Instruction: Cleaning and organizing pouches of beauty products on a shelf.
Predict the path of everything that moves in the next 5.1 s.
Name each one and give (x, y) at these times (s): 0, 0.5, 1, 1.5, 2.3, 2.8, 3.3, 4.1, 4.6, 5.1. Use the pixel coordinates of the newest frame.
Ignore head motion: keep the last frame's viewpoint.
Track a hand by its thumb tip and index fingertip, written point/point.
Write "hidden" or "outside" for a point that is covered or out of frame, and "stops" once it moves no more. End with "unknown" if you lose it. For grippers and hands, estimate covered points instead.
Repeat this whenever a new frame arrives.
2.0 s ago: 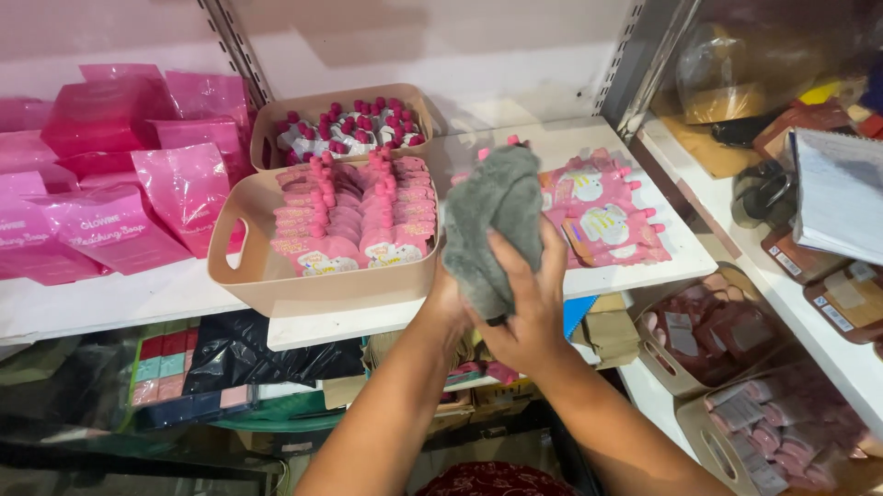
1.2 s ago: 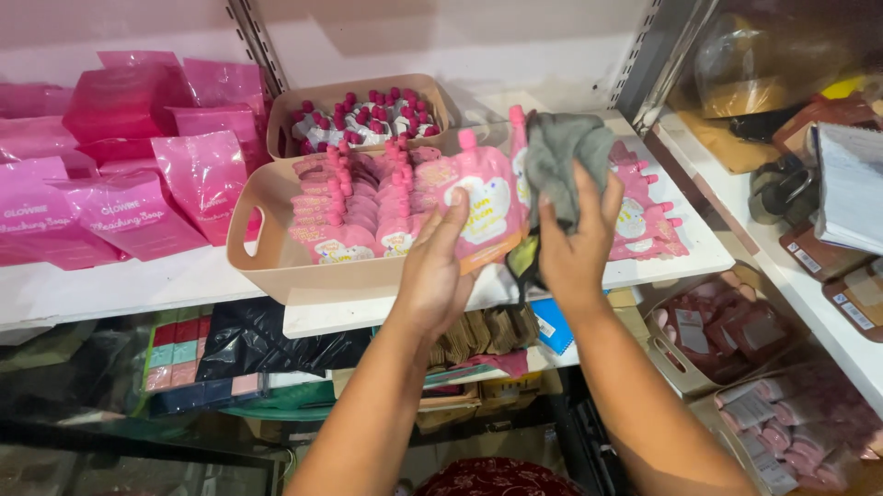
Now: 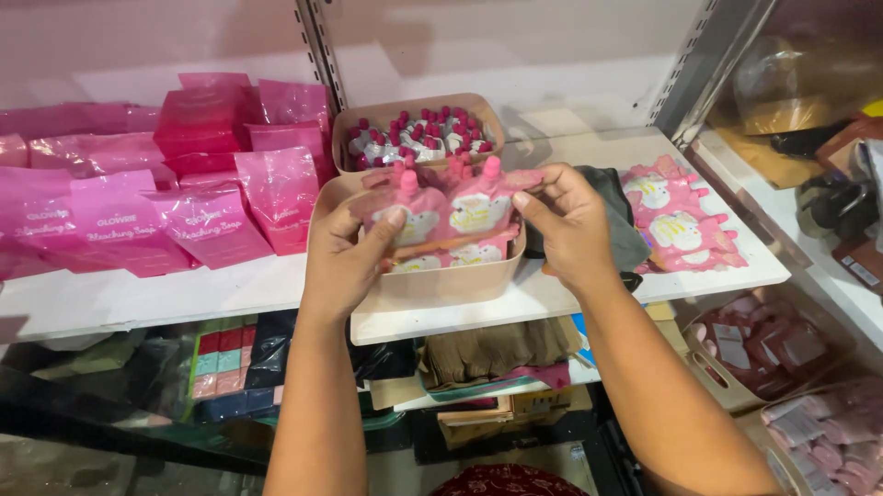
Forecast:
gray cleaning cloth: (610, 223) (610, 223) (610, 223) (610, 223) (586, 197) (655, 175) (663, 169) (609, 186) (604, 183) (638, 196)
pink twin spout pouch: (444, 211) (453, 242) (454, 239) (416, 242) stops
pink twin spout pouch: hidden hidden hidden hidden (594, 268) (597, 243) (586, 200) (576, 204) (571, 196) (591, 184)
left hand: (400, 217)/(404, 204) (404, 247)/(406, 235) (445, 239)/(436, 195) (507, 240)/(501, 164) (571, 204)/(540, 168) (619, 291)/(594, 211) (578, 233)/(568, 205) (564, 202)/(582, 180) (559, 186)/(581, 176) (581, 186)/(555, 158)
right hand: (518, 197)/(520, 181) (519, 224)/(519, 203) (478, 241)/(469, 218) (541, 216)/(542, 181) (594, 221)/(609, 167) (661, 189)/(685, 151) (670, 186)/(693, 154) (609, 191)/(617, 162) (602, 178)/(596, 153) (615, 207)/(621, 176)

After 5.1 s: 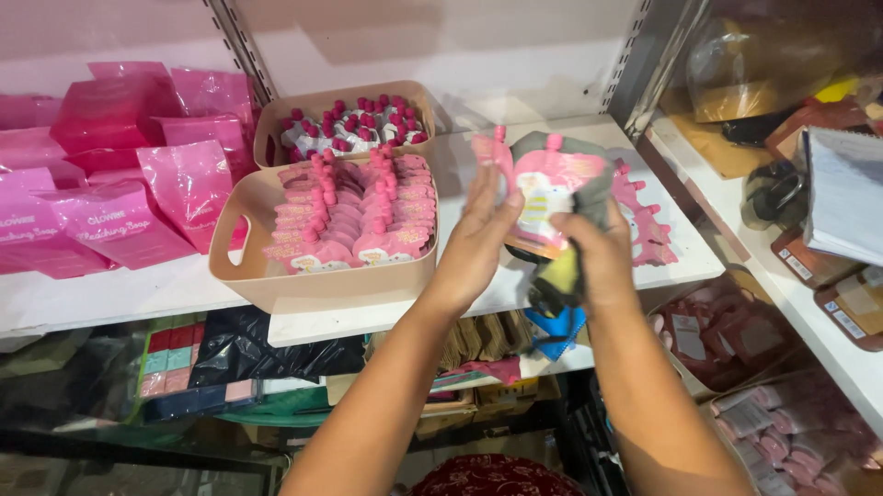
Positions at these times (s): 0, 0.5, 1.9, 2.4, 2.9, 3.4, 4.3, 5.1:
gray cleaning cloth: (582, 207) (620, 219) (565, 169) (531, 204) stops
pink twin spout pouch: (535, 193) (551, 221) (486, 213) (433, 207) (384, 201) (395, 242) (403, 241) (343, 253)
left hand: (516, 199)/(496, 165) (498, 202)/(515, 193) (449, 193)/(489, 186) (375, 191)/(402, 182) (300, 199)/(316, 187) (314, 256)/(322, 227) (385, 247)/(383, 188) (590, 218)/(601, 144)
right hand: (560, 218)/(570, 183) (614, 234)/(593, 188) (555, 193)/(578, 160) (543, 185)/(542, 134) (439, 189)/(454, 131) (444, 234)/(447, 216) (424, 242)/(417, 227) (617, 200)/(620, 179)

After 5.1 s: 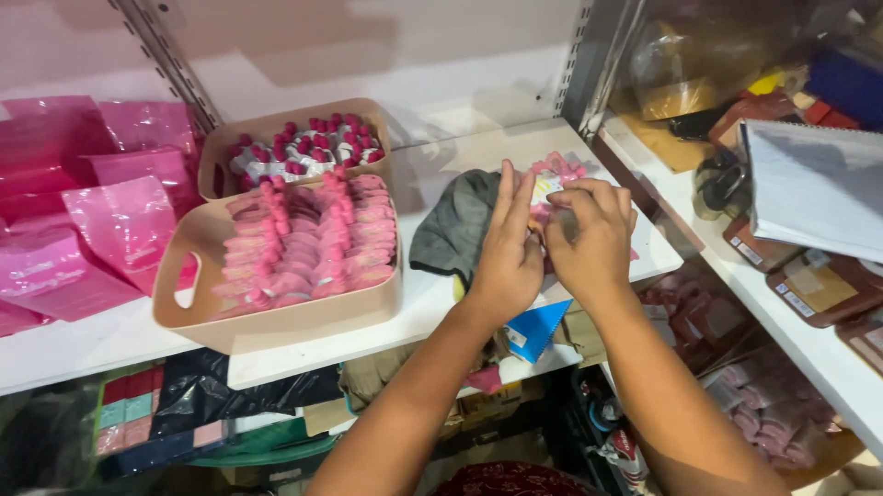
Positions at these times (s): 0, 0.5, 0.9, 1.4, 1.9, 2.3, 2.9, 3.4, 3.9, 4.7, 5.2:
gray cleaning cloth: (453, 227) (453, 227) (453, 227) (453, 227) (464, 291) (466, 238) (467, 204) (500, 205) (512, 262) (589, 205) (514, 204)
pink twin spout pouch: (552, 186) (558, 201) (556, 201) (556, 224) (401, 228) (383, 224) (435, 206) (470, 225) (502, 211) (443, 229) (447, 235)
left hand: (529, 241)/(532, 169) (546, 227)/(517, 177) (555, 220)/(529, 177) (508, 234)/(510, 190) (365, 227)/(395, 202) (354, 220)/(386, 197) (434, 223)/(437, 200) (465, 235)/(461, 221) (456, 224)/(453, 178) (415, 217)/(445, 214) (434, 223)/(471, 211)
right hand: (554, 220)/(554, 201) (561, 234)/(599, 189) (578, 193)/(591, 165) (616, 175)/(641, 125) (451, 230)/(469, 188) (496, 216)/(508, 179) (470, 201)/(486, 160) (501, 184)/(511, 161) (512, 221)/(523, 180) (579, 200)/(618, 156) (495, 208)/(529, 163)

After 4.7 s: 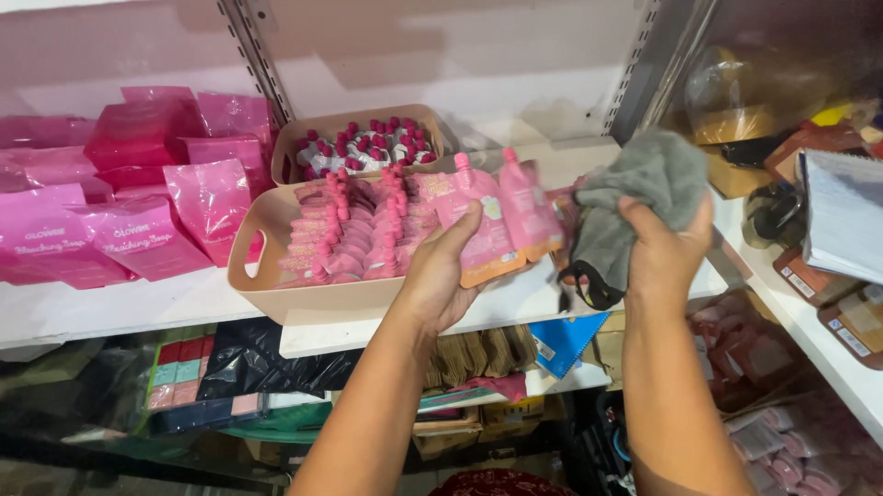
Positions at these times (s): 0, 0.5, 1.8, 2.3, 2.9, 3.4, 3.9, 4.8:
gray cleaning cloth: (637, 204) (567, 197) (544, 220) stops
pink twin spout pouch: (494, 218) (497, 225) (489, 185) (517, 187) (424, 229) (406, 228) (400, 250) (401, 254)
left hand: (471, 204)/(496, 206) (487, 211)/(519, 205) (484, 201)/(485, 161) (476, 197)/(431, 129) (379, 236)/(372, 212) (367, 242)/(365, 221) (366, 256)/(366, 242) (378, 264)/(369, 235)
right hand: (626, 202)/(669, 163) (545, 203)/(582, 163) (491, 242)/(504, 175) (545, 192)/(540, 172) (461, 223)/(449, 204) (444, 222)/(439, 201) (453, 240)/(446, 219) (440, 256)/(429, 245)

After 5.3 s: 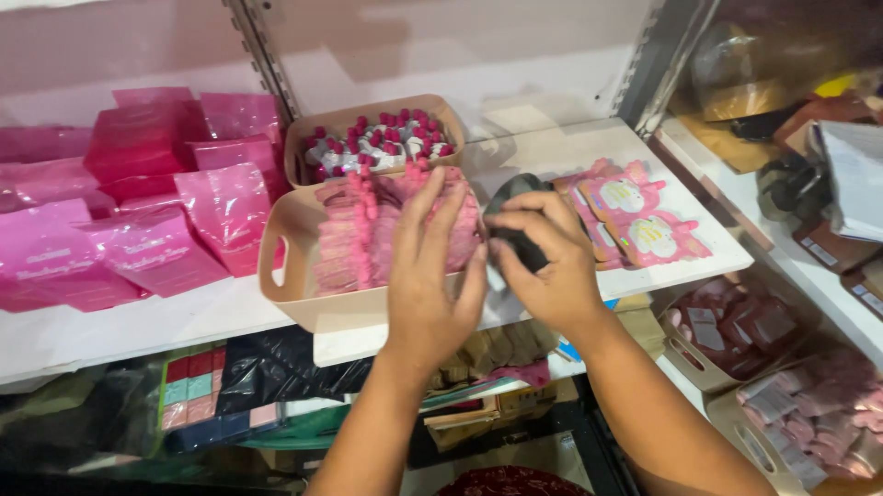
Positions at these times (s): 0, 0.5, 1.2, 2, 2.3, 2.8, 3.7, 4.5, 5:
gray cleaning cloth: (517, 220) (517, 220) (517, 220) (517, 220) (517, 220) (504, 261) (556, 183) (591, 189) (599, 179)
pink twin spout pouch: (642, 218) (642, 218) (635, 205) (654, 217) (531, 211) (475, 191) (519, 151) (586, 162) (556, 204)
left hand: (479, 250)/(459, 186) (597, 223)/(599, 154) (594, 244)/(574, 188) (585, 227)/(578, 199) (486, 199)/(505, 188) (434, 178)/(458, 171) (507, 182)/(494, 166) (533, 179)/(514, 133) (487, 189)/(512, 189)
right hand: (496, 246)/(494, 223) (613, 211)/(616, 189) (638, 214)/(663, 183) (669, 166)/(699, 115) (593, 165)/(589, 152) (489, 258)/(498, 211) (533, 219)/(583, 157) (569, 205)/(588, 158) (604, 215)/(584, 170)

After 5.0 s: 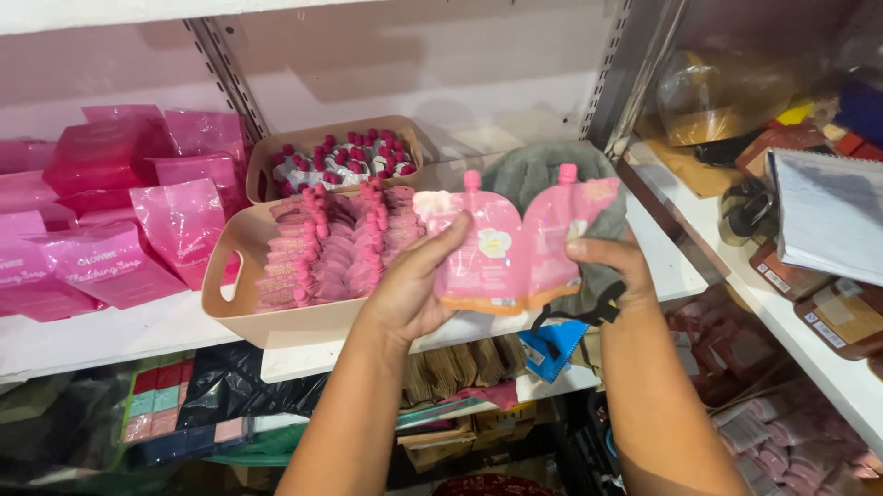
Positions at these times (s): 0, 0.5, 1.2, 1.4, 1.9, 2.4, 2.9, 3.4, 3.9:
gray cleaning cloth: (573, 214) (532, 211) (474, 223) (513, 210) (488, 247) stops
pink twin spout pouch: (517, 244) (450, 224) (436, 250) (428, 225) (429, 202) (427, 218) (372, 261) (373, 258) (372, 285)
left hand: (459, 221)/(487, 220) (432, 201)/(470, 196) (433, 220)/(473, 206) (389, 208)/(423, 161) (422, 220)/(416, 149) (357, 229)/(278, 158) (304, 279)/(301, 254) (307, 271)/(299, 248) (316, 302)/(316, 279)
right hand: (579, 248)/(562, 201) (494, 268)/(577, 193) (482, 264)/(519, 203) (508, 227)/(534, 170) (419, 288)/(442, 185) (468, 229)/(461, 221) (417, 261)/(407, 253) (420, 256)/(426, 258) (423, 278)/(412, 238)

